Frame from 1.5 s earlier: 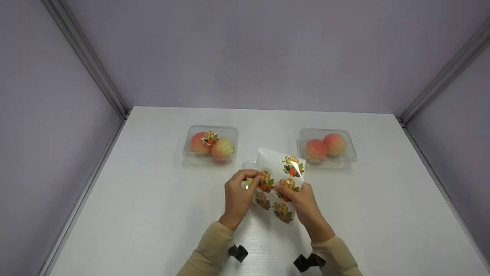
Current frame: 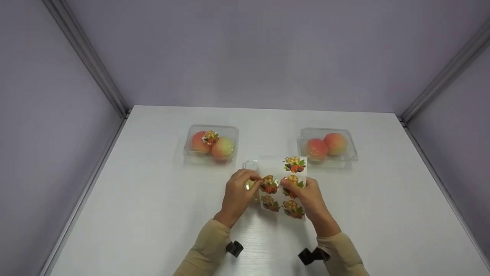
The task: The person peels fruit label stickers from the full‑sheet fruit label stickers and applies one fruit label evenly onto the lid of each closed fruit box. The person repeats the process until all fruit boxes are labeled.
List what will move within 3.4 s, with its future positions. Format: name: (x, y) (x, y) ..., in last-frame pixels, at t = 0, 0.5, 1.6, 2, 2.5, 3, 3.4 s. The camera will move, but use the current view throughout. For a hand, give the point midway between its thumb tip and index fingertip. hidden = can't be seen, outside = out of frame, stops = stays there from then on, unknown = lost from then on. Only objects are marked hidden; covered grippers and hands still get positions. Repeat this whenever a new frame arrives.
white sheet of fruit stickers: (281, 186) (283, 187) (283, 188) (283, 188) (285, 187) (280, 187) (270, 182)
colorful fruit label sticker: (269, 184) (270, 184) (272, 184) (271, 184) (271, 176) (261, 171) (234, 157)
left hand: (263, 178) (263, 180) (264, 179) (263, 178) (263, 177) (252, 172) (226, 159)

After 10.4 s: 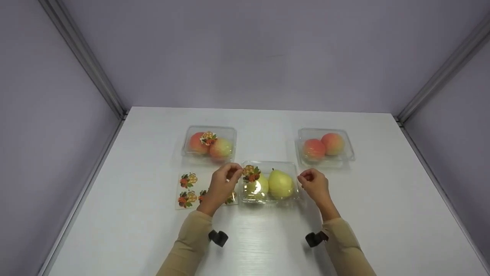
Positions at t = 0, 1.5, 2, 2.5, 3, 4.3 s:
colorful fruit label sticker: (251, 173) (268, 175) (271, 177) stops
left hand: (244, 169) (261, 170) (265, 170) stops

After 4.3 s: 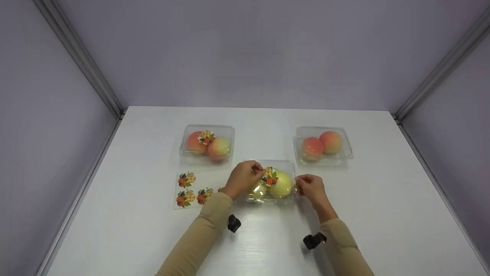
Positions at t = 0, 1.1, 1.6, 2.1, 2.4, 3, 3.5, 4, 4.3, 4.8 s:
left hand: (263, 171) (265, 174) (261, 177) (260, 170) (260, 168) (273, 180) (274, 185) (270, 180) (273, 181) (279, 189)

